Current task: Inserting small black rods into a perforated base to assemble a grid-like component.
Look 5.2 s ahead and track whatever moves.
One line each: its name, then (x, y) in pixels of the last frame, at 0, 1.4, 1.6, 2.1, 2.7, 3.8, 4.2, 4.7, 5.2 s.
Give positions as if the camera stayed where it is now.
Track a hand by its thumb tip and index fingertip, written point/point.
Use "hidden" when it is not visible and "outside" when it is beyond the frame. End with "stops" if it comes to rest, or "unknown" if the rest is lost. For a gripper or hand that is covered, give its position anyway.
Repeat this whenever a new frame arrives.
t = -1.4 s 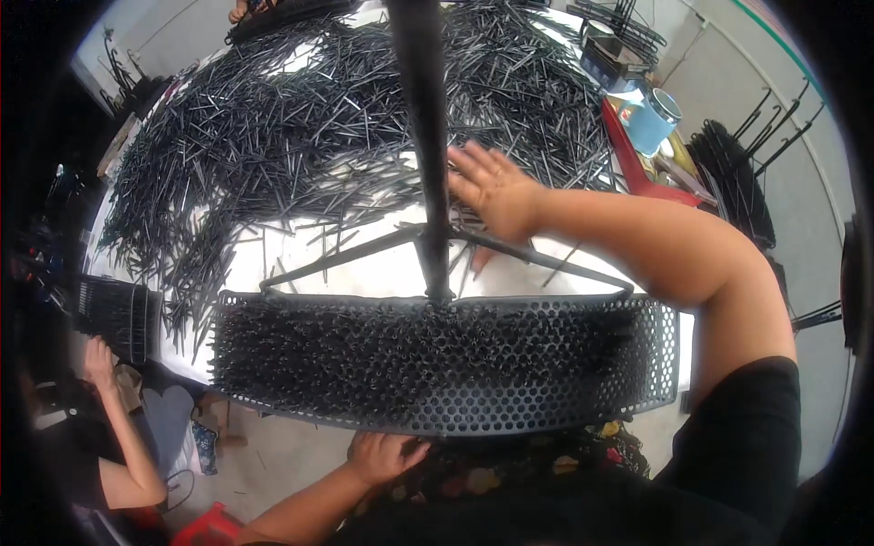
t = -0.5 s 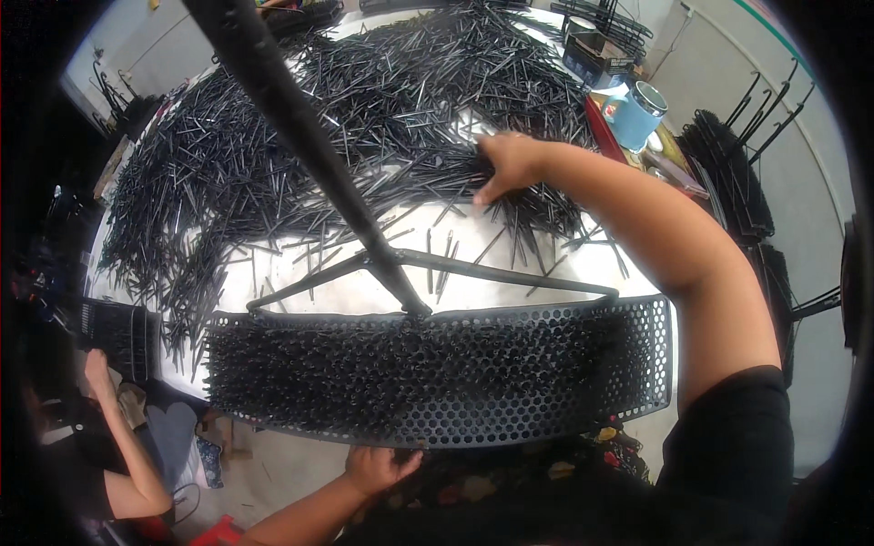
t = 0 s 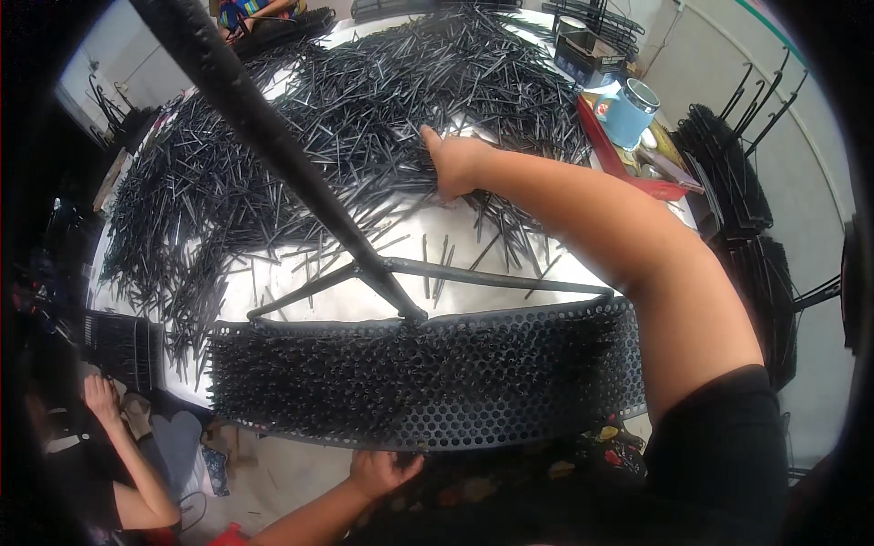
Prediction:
bundle of black rods: (421, 169) (682, 174) outside (558, 517) (535, 528) (484, 510) (485, 489) (487, 483) (497, 499)
left hand: (420, 461)/(399, 422) (422, 440)/(414, 427) outside/(467, 444) (542, 465)/(558, 457) (485, 485)/(515, 471) (481, 516)/(486, 462) (522, 491)/(499, 452) (521, 481)/(510, 443) (517, 499)/(523, 472)
right hand: (453, 199)/(430, 127) (659, 108)/(665, 123) outside/(465, 537) (549, 529)/(527, 517) (516, 542)/(499, 522) (483, 496)/(461, 468) (501, 499)/(493, 443) (476, 492)/(491, 424) (459, 477)/(465, 439)

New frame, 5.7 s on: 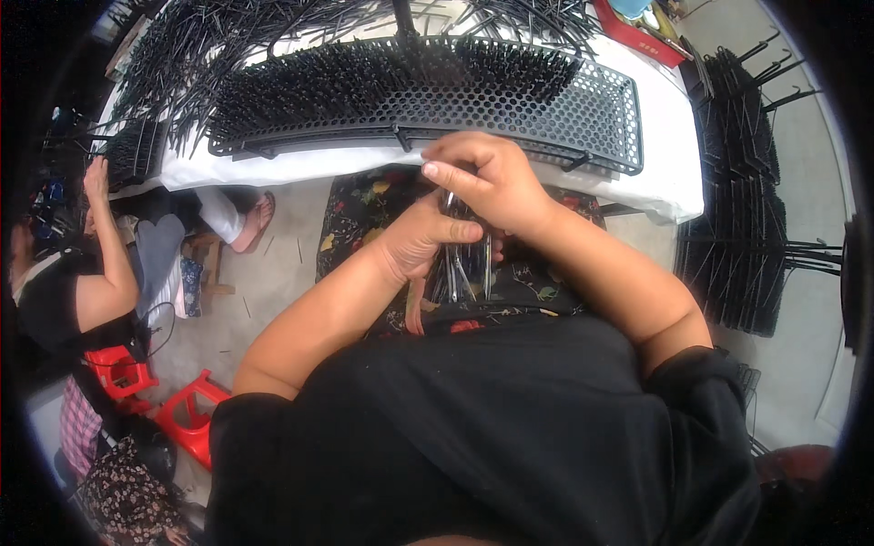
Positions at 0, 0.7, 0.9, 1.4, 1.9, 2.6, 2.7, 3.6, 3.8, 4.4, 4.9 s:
bundle of black rods: (464, 235) (455, 220) (435, 200) (398, 173) (383, 165) (388, 160) (387, 160) (369, 176) (412, 206) (418, 210) (388, 228)
left hand: (481, 231)/(496, 199) (479, 226)/(481, 201) (455, 187)/(466, 169) (407, 147)/(389, 122) (388, 130)/(363, 110) (403, 136)/(374, 114) (402, 134)/(373, 114) (394, 171)/(372, 124) (443, 206)/(416, 162) (446, 202)/(416, 167) (418, 233)/(401, 173)
right hand: (431, 171)/(433, 151) (450, 118)/(436, 121) (456, 124)/(452, 104) (467, 164)/(471, 137) (406, 243)/(419, 255) (412, 215)/(416, 242) (412, 218)/(415, 245) (505, 185)/(484, 185) (473, 215)/(451, 207) (458, 246)/(457, 202) (507, 214)/(508, 198)

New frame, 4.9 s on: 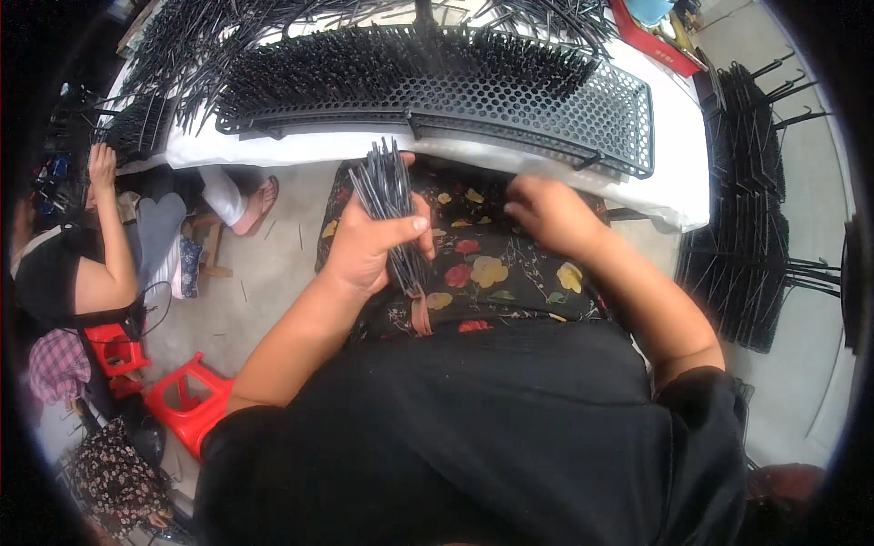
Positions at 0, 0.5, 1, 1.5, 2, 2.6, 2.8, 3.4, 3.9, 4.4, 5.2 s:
bundle of black rods: (393, 216) (378, 229) (378, 202) (391, 177) (413, 184) (411, 185) (409, 190) (419, 167) (437, 197) (402, 163) (402, 168)
left hand: (424, 222)/(409, 161) (409, 242)/(397, 197) (403, 217)/(398, 179) (423, 191)/(406, 151) (442, 199)/(428, 165) (441, 198)/(433, 166) (444, 221)/(448, 182) (452, 217)/(458, 174) (463, 253)/(463, 213) (436, 182)/(437, 163) (434, 186)/(430, 170)
right hand: (513, 210)/(516, 193) (457, 201)/(458, 198) (447, 195)/(447, 194) (450, 61)/(441, 18) (441, 50)/(433, 21) (398, 110)/(391, 66) (389, 205)/(372, 177) (392, 172)/(381, 126) (405, 198)/(416, 194) (436, 142)/(441, 105) (428, 165)/(432, 133)

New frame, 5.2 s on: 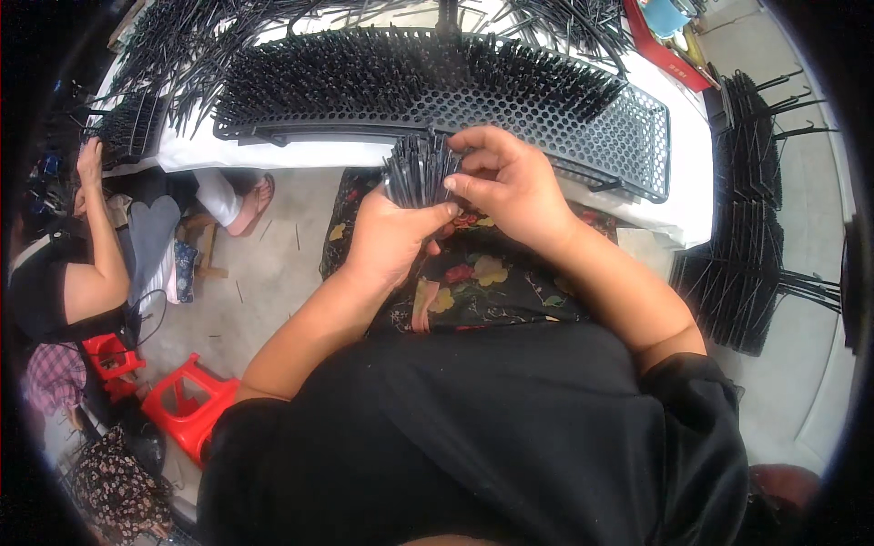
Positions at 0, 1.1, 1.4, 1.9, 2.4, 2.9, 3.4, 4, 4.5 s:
bundle of black rods: (422, 186) (407, 182) (408, 180) (408, 179) (410, 182) (401, 181) (401, 176) (402, 178) (420, 185)
small pinch of black rods: (452, 161) (490, 65) (485, 75) (470, 64) hidden hidden hidden hidden hidden
small pinch of black rods: hidden hidden hidden hidden hidden (478, 152) (504, 79) (488, 75) hidden
left hand: (456, 207)/(450, 188) (436, 195)/(429, 181) (438, 197)/(431, 183) (438, 198)/(430, 185) (444, 201)/(436, 184) (442, 200)/(433, 184) (439, 192)/(430, 179) (440, 195)/(429, 181) (459, 210)/(452, 193)
right hand: (450, 184)/(454, 150) (509, 71)/(518, 59) (502, 63)/(508, 52) (480, 64)/(482, 52) (459, 135)/(458, 104) (487, 124)/(489, 111) (525, 73)/(531, 65) (502, 86)/(494, 69) (525, 107)/(523, 93)

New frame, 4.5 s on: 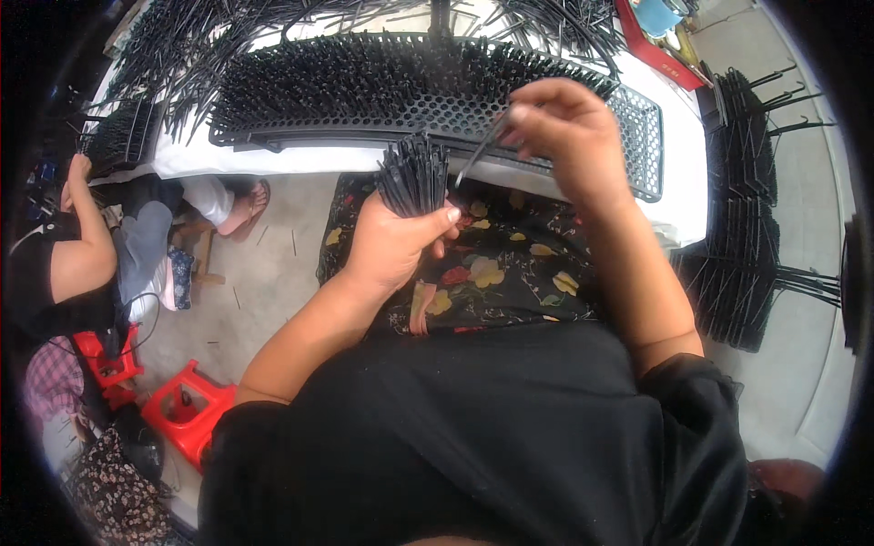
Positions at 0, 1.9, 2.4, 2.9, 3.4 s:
small pinch of black rods: (485, 143) (567, 94) (565, 99) (537, 95) (549, 95)
left hand: (454, 213)/(447, 196) (459, 217)/(455, 207) stops
right hand: (519, 110)/(517, 96) (591, 92)/(606, 82) (585, 97)/(599, 94) (547, 94)/(550, 79) (558, 98)/(561, 88)

